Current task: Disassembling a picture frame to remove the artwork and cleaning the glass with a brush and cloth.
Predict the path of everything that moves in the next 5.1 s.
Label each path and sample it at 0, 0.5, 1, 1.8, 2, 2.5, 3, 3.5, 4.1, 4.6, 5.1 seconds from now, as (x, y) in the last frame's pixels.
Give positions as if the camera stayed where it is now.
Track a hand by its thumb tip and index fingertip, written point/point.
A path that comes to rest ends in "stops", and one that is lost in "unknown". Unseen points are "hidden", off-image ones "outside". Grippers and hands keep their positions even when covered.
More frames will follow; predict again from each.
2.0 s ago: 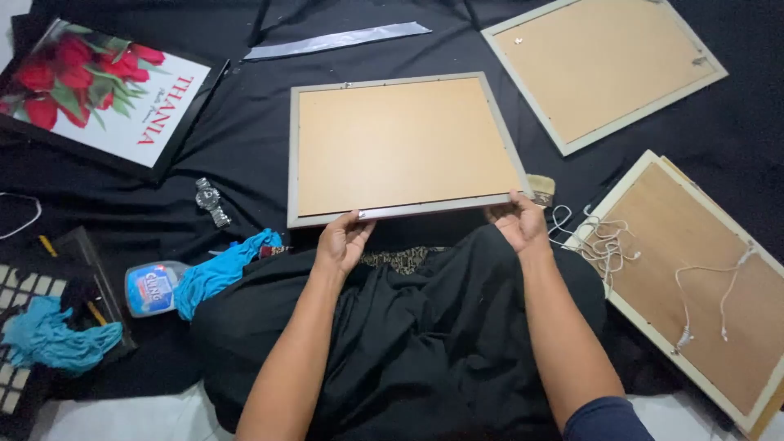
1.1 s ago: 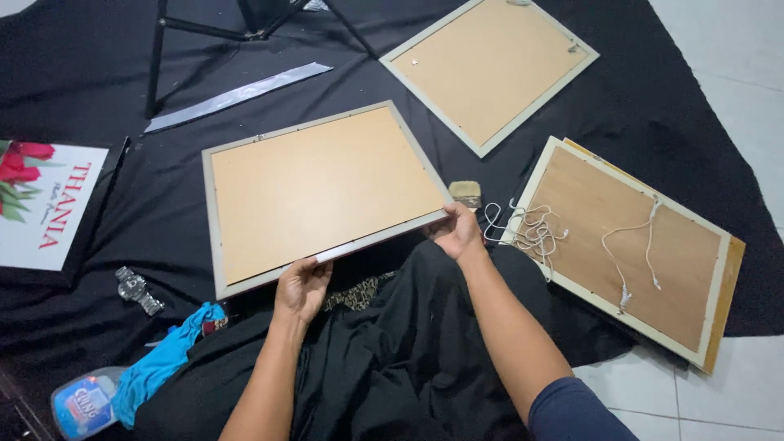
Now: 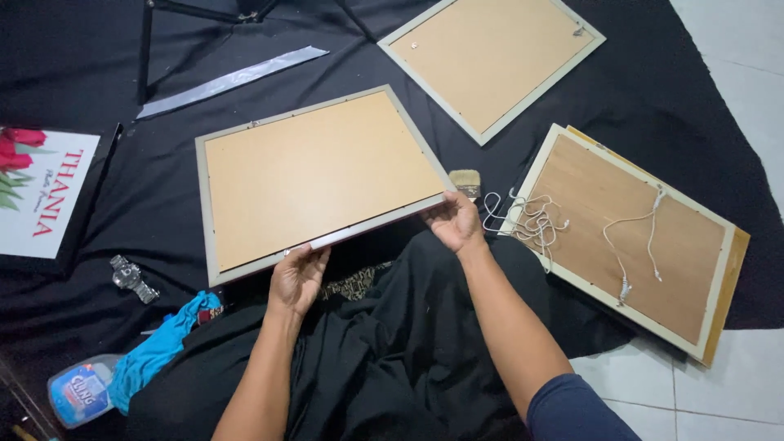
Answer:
left hand: (308, 247)/(307, 239) (315, 244)/(311, 237) (319, 250)/(316, 239) (322, 243)/(319, 239) (323, 241)/(321, 239) (318, 231)/(318, 236) stops
right hand: (447, 191)/(440, 187) (442, 200)/(436, 193) (420, 213)/(425, 205) (330, 231)/(342, 224) (327, 231)/(342, 223) (326, 229)/(333, 226) (391, 226)/(390, 219) (393, 219)/(389, 221) (388, 215)/(390, 224) (392, 204)/(388, 221) (392, 206)/(389, 221)

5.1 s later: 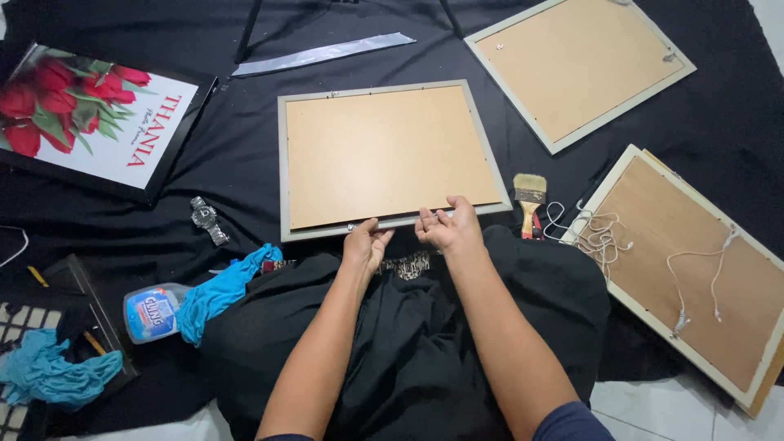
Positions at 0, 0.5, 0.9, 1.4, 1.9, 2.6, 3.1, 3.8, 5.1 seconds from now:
tan backing board: (387, 154) (387, 152) (386, 156) (390, 161) (387, 161) (386, 163) (384, 171) stops
left hand: (376, 214)/(371, 216) (378, 221)/(374, 220) (380, 223)/(376, 222) (386, 226)/(384, 235) (350, 221)/(344, 221) (338, 219)/(337, 223) (310, 175)/(295, 180) (294, 152)/(282, 161) (285, 173)/(278, 180)
right hand: (451, 198)/(441, 213) (444, 198)/(437, 212) (440, 199)/(435, 210) (438, 212)/(434, 213) (432, 207)/(426, 212) (429, 206)/(425, 210) (422, 216)/(420, 222) (420, 221)/(415, 222) (431, 206)/(432, 208)

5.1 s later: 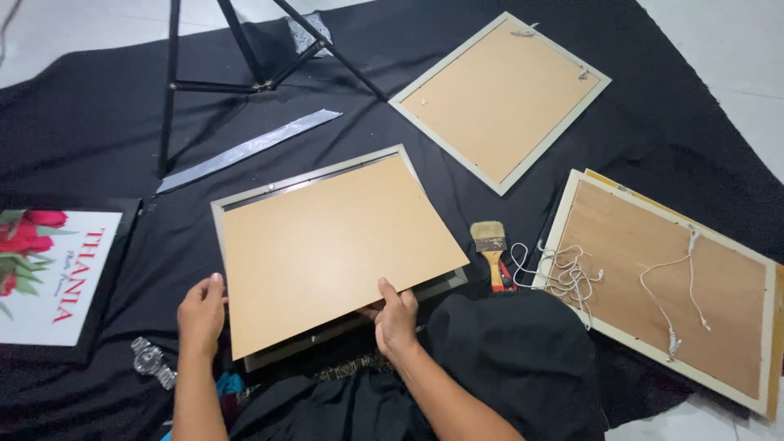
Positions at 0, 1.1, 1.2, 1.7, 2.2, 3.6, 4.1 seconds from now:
tan backing board: (331, 250) (327, 254) (290, 259) (328, 254) (378, 243) (249, 20) (242, 39)
left hand: (218, 278)/(215, 283) (262, 356)/(275, 336) (236, 377)/(248, 355) (209, 346)/(209, 318) (261, 307)/(267, 287) (278, 257)/(258, 247) (292, 257)/(277, 247)
right hand: (383, 277)/(388, 274) (446, 330)/(417, 316) (450, 326)/(426, 303) (500, 254)/(495, 227) (527, 232)/(514, 221) (382, 37)/(383, 39) (356, 49)/(355, 53)

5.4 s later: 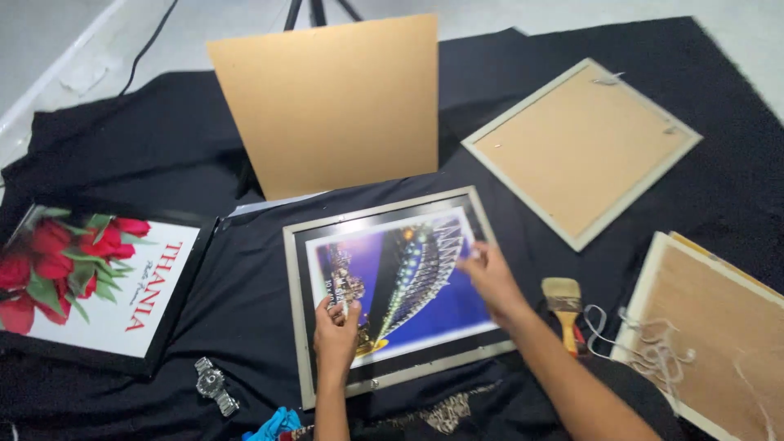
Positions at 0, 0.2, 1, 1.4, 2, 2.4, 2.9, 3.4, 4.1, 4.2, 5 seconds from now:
night bridge print: (397, 288) (397, 288) (397, 288) (397, 288) (397, 288) (397, 288) (393, 293) (391, 294) (392, 299) (393, 300) (393, 354)
left hand: (356, 306)/(329, 300) (355, 320)/(318, 314) (369, 367)/(305, 371) (377, 365)/(308, 364) (377, 359)/(307, 360) (379, 363)/(311, 360) (328, 355)/(281, 375) (334, 364)/(337, 361) (344, 351)/(338, 354) (338, 347)/(328, 353) (296, 395)/(304, 382)
right hand: (463, 266)/(468, 247) (477, 329)/(484, 306) (453, 341)/(485, 318) (453, 346)/(490, 324) (452, 349)/(489, 326) (452, 349)/(490, 326) (449, 349)/(485, 324) (448, 340)/(486, 321) (462, 330)/(481, 317) (484, 320)/(500, 310) (526, 349)/(503, 328)

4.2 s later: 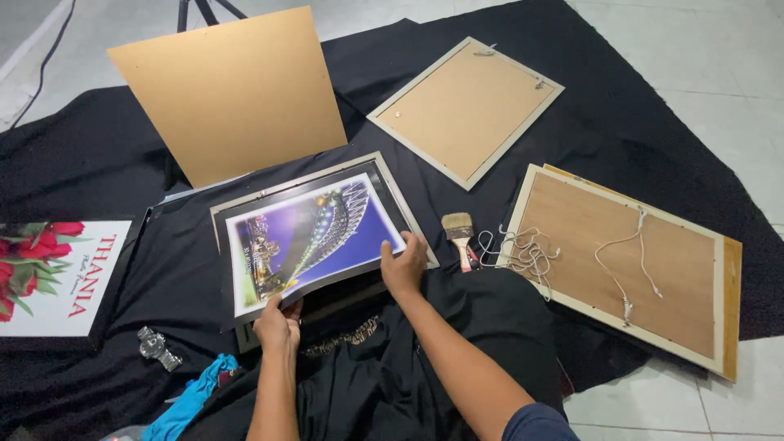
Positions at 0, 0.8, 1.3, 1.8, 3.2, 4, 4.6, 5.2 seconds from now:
night bridge print: (312, 240) (303, 268) (345, 288) (326, 285) (84, 415) (72, 405) stops
wooden paintbrush: (459, 236) (459, 236) (459, 236) (459, 236) (459, 236) (459, 236) (463, 218) (316, 194)
left hand: (276, 290)/(272, 301) (233, 319)/(241, 310) (247, 313)/(258, 295) (234, 314)/(236, 307) (152, 396)/(111, 408) (319, 320)/(310, 331) (321, 295)/(317, 294) (216, 280)/(209, 277)
right hand: (387, 242)/(401, 233) (410, 250)/(399, 243) (439, 292)/(425, 289) (430, 286)/(416, 280) (437, 244)/(440, 238) (440, 250)/(448, 238) (472, 241)/(479, 238) (370, 211)/(373, 190)

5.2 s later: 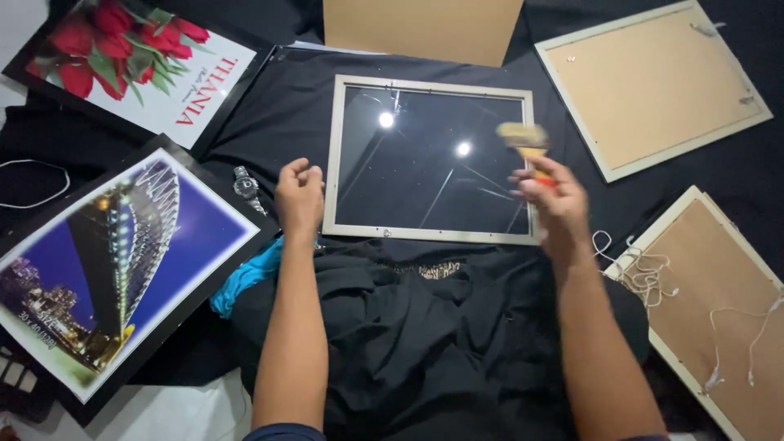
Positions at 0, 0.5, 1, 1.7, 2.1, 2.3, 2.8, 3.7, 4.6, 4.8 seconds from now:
wooden paintbrush: (529, 151) (423, 194) (420, 202) (459, 192) (477, 191) (504, 169) (453, 177) (511, 153) (504, 124) (387, 144)
left hand: (314, 173)/(305, 165) (339, 176)/(328, 169) (356, 202)/(330, 195) (351, 211)/(322, 204) (355, 207)/(325, 201) (357, 207)/(326, 200) (358, 203)/(326, 194) (372, 199)/(340, 184) stops
right hand: (523, 183)/(532, 159) (429, 195)/(430, 192) (424, 209)/(421, 205) (451, 201)/(450, 197) (475, 195)/(473, 195) (494, 177)/(491, 176) (451, 184)/(446, 178) (520, 162)/(511, 161) (506, 138)/(501, 134) (394, 155)/(388, 147)

